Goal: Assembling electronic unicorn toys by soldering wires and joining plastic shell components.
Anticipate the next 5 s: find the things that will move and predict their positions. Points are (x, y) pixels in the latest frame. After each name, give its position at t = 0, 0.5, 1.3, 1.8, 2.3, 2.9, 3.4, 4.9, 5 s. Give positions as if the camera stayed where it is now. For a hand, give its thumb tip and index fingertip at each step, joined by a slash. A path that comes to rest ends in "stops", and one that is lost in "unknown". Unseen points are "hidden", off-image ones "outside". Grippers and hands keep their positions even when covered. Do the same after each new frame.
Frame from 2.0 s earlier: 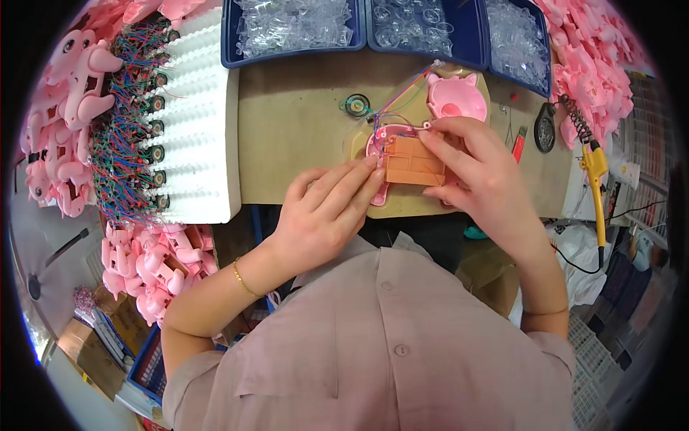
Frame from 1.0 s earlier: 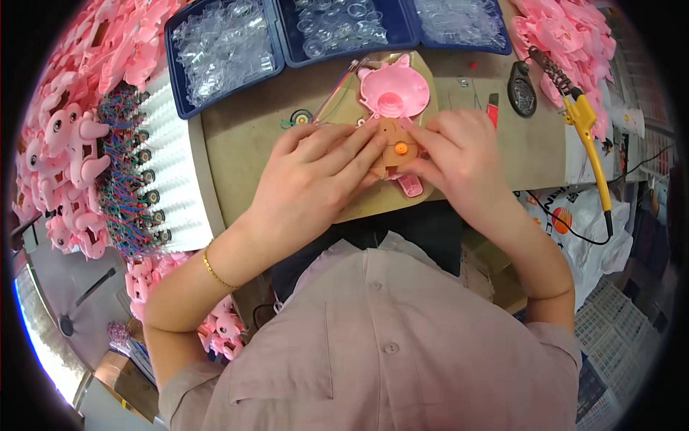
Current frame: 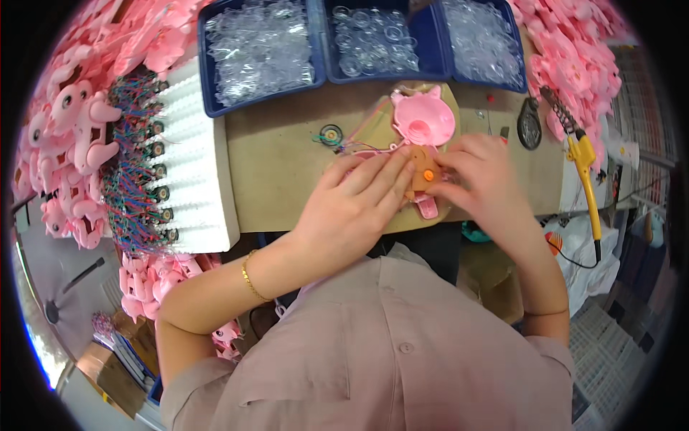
orange gearbox module: (420, 170) (404, 174) stops
small round speaker with coloured wires: (331, 135) (361, 130) (410, 126) (414, 131) (419, 130) stops
left hand: (396, 201)/(410, 167) (368, 156)/(360, 142) (366, 166)/(370, 152) (368, 177)/(368, 161) (369, 166)/(367, 153) (380, 218)/(391, 192) (403, 184)/(420, 159) (397, 214)/(419, 192) (392, 215)/(412, 192)
right hand: (437, 185)/(439, 153) (415, 163)/(417, 149) (415, 132)/(414, 118) (424, 130)/(427, 120) (442, 130)/(436, 122) (444, 192)/(458, 174) (448, 221)/(459, 211) (450, 217)/(456, 213) (451, 182)/(455, 178)

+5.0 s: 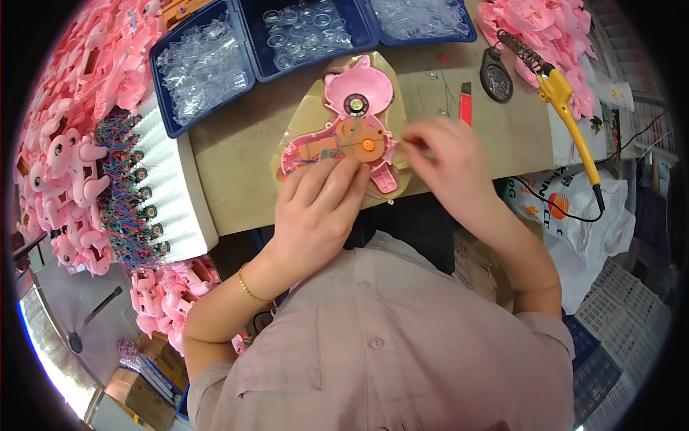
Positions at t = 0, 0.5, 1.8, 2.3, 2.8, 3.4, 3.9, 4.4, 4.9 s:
pink unicorn shell half with blue lever: hidden hidden hidden (119, 124) (121, 170) (276, 210) (220, 130) (234, 148) (257, 148)
clear plastic dome: hidden hidden hidden (372, 55) hidden hidden (395, 148) (395, 148) hidden
left hand: (347, 195)/(360, 167) (350, 194)/(362, 169) (350, 217)/(369, 175) (106, 111)/(109, 100) (152, 149)/(135, 137) (261, 238)/(279, 198) (216, 156)/(225, 132) (233, 171)/(235, 148) (254, 173)/(257, 149)
right hand: (405, 150)/(409, 144) (398, 148)/(393, 134) (323, 21)/(320, 20) (367, 66)/(369, 50) (333, 155)/(343, 84) (319, 242)/(297, 185) (411, 167)/(419, 143) (414, 176)/(408, 150) (355, 205)/(347, 195)

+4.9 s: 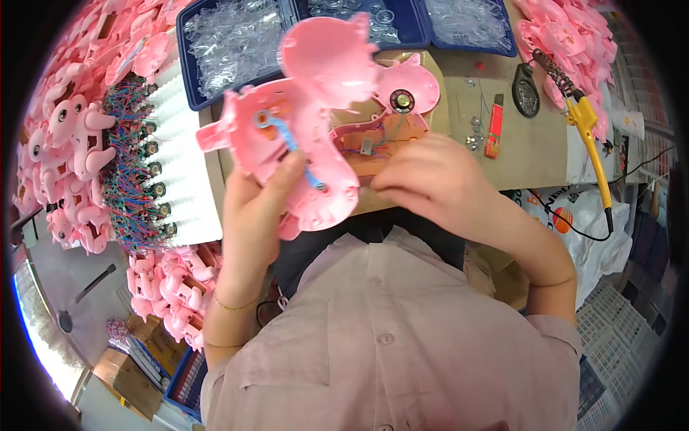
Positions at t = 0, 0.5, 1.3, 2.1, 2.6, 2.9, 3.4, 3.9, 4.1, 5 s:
pink unicorn shell half with blue lever: (296, 131) (341, 135) (348, 137) (349, 139) (424, 142) (413, 141) (420, 124) (395, 133) (372, 142) (382, 139)
small metal spring: hidden (379, 172) (359, 168) (357, 169) hidden hidden hidden hidden hidden hidden
left hand: (293, 158)/(294, 133) (338, 171)/(325, 142) (358, 180)/(345, 157) (356, 182)/(339, 158) (351, 164)/(372, 122) (360, 159)/(377, 137) (369, 184)/(375, 155) (373, 201)/(394, 160) (358, 220)/(371, 187) (325, 193)/(325, 164)
right hand: (392, 202)/(387, 191) (397, 179)/(391, 169) (372, 171)/(377, 160) (374, 172)/(381, 166) (495, 83)/(459, 48) (415, 181)/(381, 120) (401, 141)/(391, 118) (384, 152)/(377, 101) (394, 175)/(351, 118) (407, 176)/(363, 118)

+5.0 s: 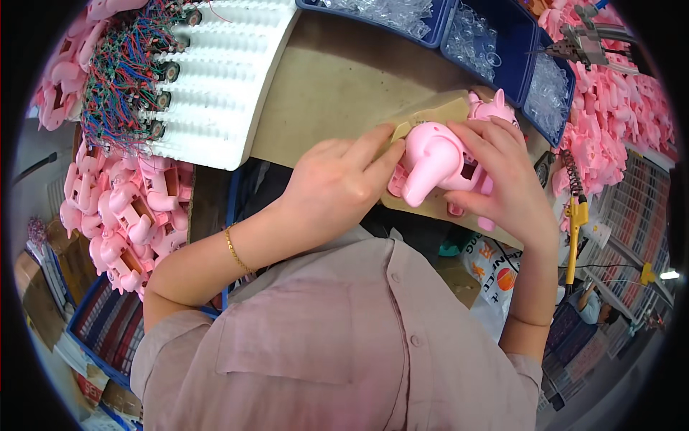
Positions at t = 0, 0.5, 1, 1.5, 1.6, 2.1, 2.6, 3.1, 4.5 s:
pink unicorn shell half: (409, 178) (409, 178) (409, 178) hidden hidden hidden (435, 172) (495, 188) (455, 175)
pink unicorn shell half with blue lever: (458, 156) (471, 148) (474, 159) (478, 153) (477, 159) (475, 155) (460, 155) (504, 229) (452, 241)
left hand: (374, 173)/(397, 147) (453, 178)/(479, 114) (438, 188)/(484, 152) (448, 179)/(476, 144) (452, 187)/(477, 149) (422, 177)/(484, 144) (450, 176)/(456, 122) (447, 235)/(470, 196) (397, 239)/(401, 125)
right hand: (458, 197)/(455, 130) (456, 188)/(452, 129) (462, 208)/(446, 221) (511, 137)/(504, 128) (510, 103)/(505, 93) (526, 70)/(513, 82) (491, 97)/(488, 96) (609, 232)/(571, 179) (505, 275)/(536, 216)

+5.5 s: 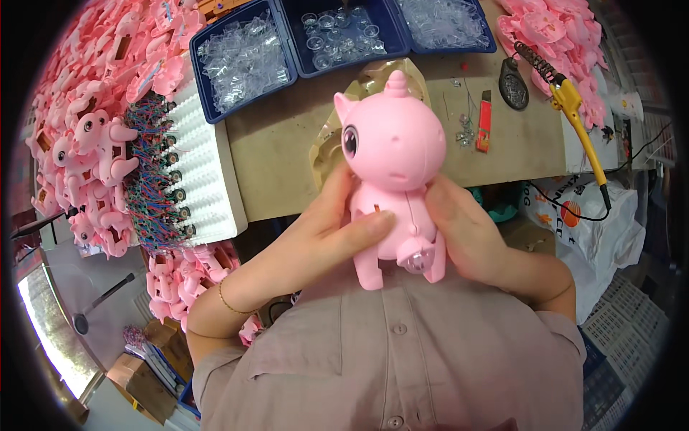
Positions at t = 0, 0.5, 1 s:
pink unicorn shell half: (422, 210) (421, 265) (382, 122)
pink unicorn shell half with blue lever: (379, 205) (369, 255) (385, 161)
clear plastic dome: (418, 260) (411, 312) hidden
left hand: (390, 216)/(370, 147) (387, 287)/(398, 225) (355, 214)/(265, 90)
right hand: (431, 176)/(386, 169) (407, 267)/(372, 236) (390, 207)/(382, 89)

